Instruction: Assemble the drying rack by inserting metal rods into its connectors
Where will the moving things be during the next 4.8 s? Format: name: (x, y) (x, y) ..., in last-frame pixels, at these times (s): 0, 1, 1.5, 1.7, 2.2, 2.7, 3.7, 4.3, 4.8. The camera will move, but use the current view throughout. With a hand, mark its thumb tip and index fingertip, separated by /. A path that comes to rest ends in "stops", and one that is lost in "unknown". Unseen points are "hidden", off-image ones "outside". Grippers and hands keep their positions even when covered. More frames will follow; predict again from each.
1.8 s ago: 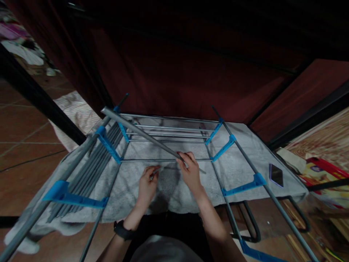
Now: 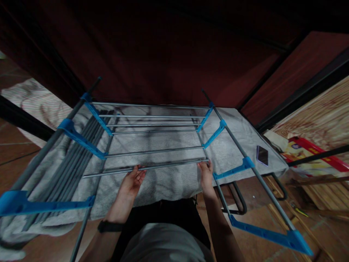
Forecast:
grey metal rod: (151, 167) (162, 168) (165, 164) (166, 166) (165, 169) (164, 170) (166, 170) (162, 170) (160, 169)
left hand: (139, 169)/(139, 167) (115, 171)/(110, 172) (113, 172)/(106, 164) (114, 174)/(113, 164) (137, 173)/(143, 170) (145, 175)/(151, 173) (151, 175)/(154, 174) (146, 175)/(151, 171) (149, 174)/(150, 171)

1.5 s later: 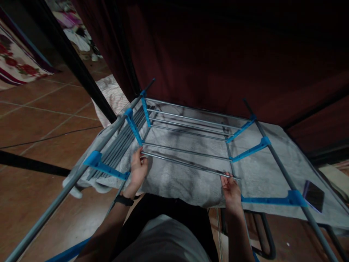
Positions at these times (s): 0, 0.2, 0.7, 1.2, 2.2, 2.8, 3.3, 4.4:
left hand: (146, 157)/(143, 149) (146, 158)/(147, 150) (164, 164)/(168, 164) (169, 168)/(174, 168) (174, 170)/(176, 170) (169, 168)/(174, 167) (173, 169)/(173, 166) (170, 166)/(171, 164)
right hand: (228, 176)/(231, 178) (229, 177)/(231, 177) (231, 176)/(231, 177) (229, 176)/(230, 177) (227, 176)/(228, 175) (225, 174)/(227, 175) (226, 173)/(228, 176) (218, 170)/(220, 170)

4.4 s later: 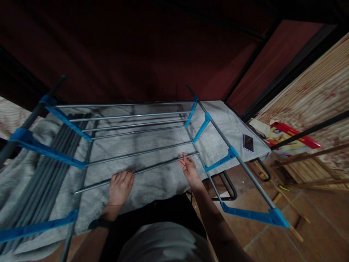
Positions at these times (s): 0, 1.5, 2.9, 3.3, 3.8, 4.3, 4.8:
grey metal rod: (147, 170) (157, 163) (155, 165) (155, 166) (152, 168) (145, 170) (144, 169)
left hand: (133, 176)/(135, 173) (129, 175)/(132, 171) (121, 172)/(119, 172) (120, 175)/(120, 174) (111, 178)/(112, 176) (98, 181)/(97, 179) (96, 181)/(96, 179)
right hand: (183, 157)/(185, 155) (180, 156)/(183, 158) (178, 161)/(180, 160) (179, 162)/(180, 160) (185, 160)/(185, 160) (190, 159)/(191, 158) (191, 158)/(194, 158)

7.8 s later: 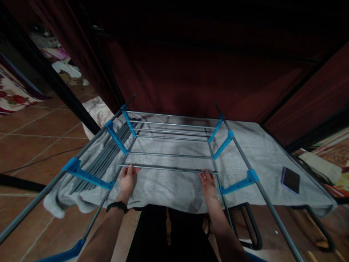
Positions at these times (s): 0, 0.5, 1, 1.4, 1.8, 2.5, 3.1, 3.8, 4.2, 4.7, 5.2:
left hand: (132, 165)/(132, 169) (132, 166)/(131, 168) (132, 166)/(131, 168) (129, 167)/(129, 170) (128, 168)/(125, 171) (129, 168)/(125, 169) (130, 168)/(128, 169) (131, 169)/(131, 168) (140, 167)/(140, 165) (149, 165)/(149, 163) (151, 167)/(150, 166)
right hand: (206, 172)/(208, 173) (205, 171)/(207, 172) (205, 171)/(206, 172) (204, 171)/(205, 172) (203, 172)/(204, 173) (203, 172)/(205, 173) (204, 171)/(205, 172) (195, 171)/(197, 170) (196, 171)/(198, 171) (194, 171)/(196, 170) (190, 171)/(192, 171)

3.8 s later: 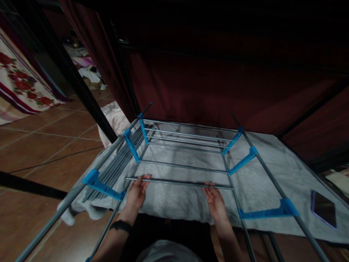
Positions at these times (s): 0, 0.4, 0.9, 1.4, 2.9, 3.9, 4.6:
grey metal rod: (179, 183) (181, 182) (180, 179) (176, 180) (186, 173) (184, 177) (183, 176)
left hand: (143, 178)/(144, 177) (152, 176)/(153, 174) (162, 175)/(162, 173) (163, 177)/(163, 177) (163, 170)/(164, 167) (147, 167)/(145, 167) (147, 170)/(138, 167)
right hand: (211, 187)/(212, 186) (212, 187)/(213, 187) (210, 186)/(211, 185) (206, 186)/(206, 185) (220, 174)/(221, 175) (226, 183)/(226, 182) (237, 182)/(237, 182)

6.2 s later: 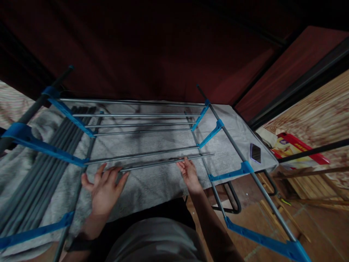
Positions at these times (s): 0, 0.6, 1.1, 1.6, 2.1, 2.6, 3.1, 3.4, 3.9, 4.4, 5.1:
grey metal rod: (161, 163) (151, 171) (146, 172) (146, 173) (149, 168) (153, 156) (180, 128) (158, 114) (139, 158) (131, 171) (150, 168)
left hand: (127, 173)/(123, 171) (147, 176)/(149, 173) (138, 177)/(141, 174) (140, 177)/(142, 175) (142, 174)/(144, 170) (147, 163)/(151, 159) (136, 164)/(140, 158) (128, 161)/(131, 156) (124, 164)/(124, 165) (122, 172)/(121, 168) (119, 171)/(115, 172)
right hand: (185, 157)/(187, 162) (176, 161)/(178, 165) (191, 158)/(192, 157) (195, 157)/(195, 157) (190, 154)/(190, 154) (165, 148)/(163, 145) (168, 133)/(168, 128) (153, 130)/(151, 123) (146, 159)/(137, 156) (136, 173)/(126, 168) (162, 171)/(153, 165)

